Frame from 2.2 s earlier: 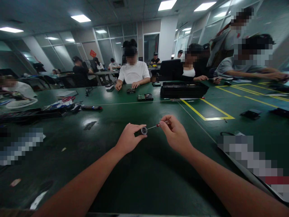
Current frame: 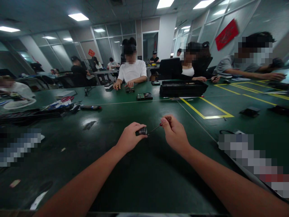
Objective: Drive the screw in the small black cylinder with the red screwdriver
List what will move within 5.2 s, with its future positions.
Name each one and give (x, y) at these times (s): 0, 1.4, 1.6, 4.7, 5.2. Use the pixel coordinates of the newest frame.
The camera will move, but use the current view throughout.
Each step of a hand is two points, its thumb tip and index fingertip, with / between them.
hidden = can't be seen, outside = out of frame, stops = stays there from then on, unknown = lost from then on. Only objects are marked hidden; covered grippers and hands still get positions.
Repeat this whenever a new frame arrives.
left hand: (145, 135)/(146, 126) (143, 136)/(143, 134) (140, 134)/(141, 134) unknown
right hand: (162, 119)/(161, 123) (159, 120)/(157, 122) (159, 120)/(157, 123) stops

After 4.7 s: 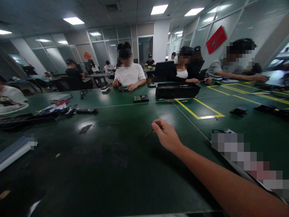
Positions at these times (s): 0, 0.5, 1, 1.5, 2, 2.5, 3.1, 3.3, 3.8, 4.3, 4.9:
red screwdriver: (154, 128) (154, 128) (154, 128) (155, 128) (160, 125) (156, 125) stops
small black cylinder: hidden hidden (24, 152) (100, 128) (136, 127) (141, 133) stops
right hand: (153, 124)/(152, 128) (153, 123)/(152, 127) (153, 124)/(152, 127) (153, 124)/(151, 121) (160, 120)/(159, 124) (159, 123)/(156, 122) (157, 124)/(155, 123) (157, 125)/(155, 124) (159, 123)/(153, 121) stops

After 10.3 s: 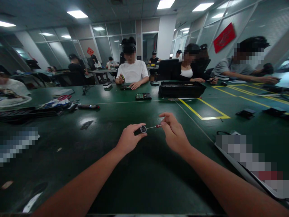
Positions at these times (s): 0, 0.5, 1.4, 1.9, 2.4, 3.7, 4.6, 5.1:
right hand: (162, 121)/(159, 117) (160, 119)/(159, 121) (163, 116)/(160, 121) (162, 118)/(159, 121) (159, 120)/(157, 122) (166, 114)/(164, 119) (160, 121)/(159, 121) (162, 120)/(157, 119)

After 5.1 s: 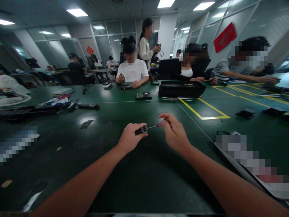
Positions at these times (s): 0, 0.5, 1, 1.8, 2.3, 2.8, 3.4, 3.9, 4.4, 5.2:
right hand: (162, 120)/(158, 118) (161, 119)/(160, 118) (164, 116)/(161, 119) (158, 121)/(158, 125) (158, 121)/(154, 119) (160, 121)/(156, 119) (167, 114)/(163, 117) (158, 119)/(158, 121) (157, 122)/(155, 124) (163, 116)/(160, 120)

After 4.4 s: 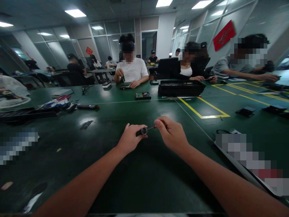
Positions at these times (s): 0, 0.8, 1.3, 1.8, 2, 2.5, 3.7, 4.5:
red screwdriver: (156, 127) (158, 122) (159, 122) (157, 124) (157, 123) (159, 122) (160, 122) (158, 123)
small black cylinder: (142, 131) (142, 131) (141, 130) (142, 131) (142, 131) (134, 122) hidden (48, 134)
left hand: (146, 136)/(147, 127) (145, 134)/(147, 126) (145, 134)/(146, 125) (145, 135)/(147, 126) (145, 135)/(147, 127) (138, 122)/(139, 118) (139, 127)/(140, 128) (49, 127)/(53, 129)
right hand: (156, 121)/(154, 124) (162, 115)/(159, 119) (163, 116)/(160, 119) (159, 120)/(157, 122) (159, 119)/(158, 122) (161, 118)/(159, 120) (162, 118)/(159, 121) (159, 120)/(156, 122)

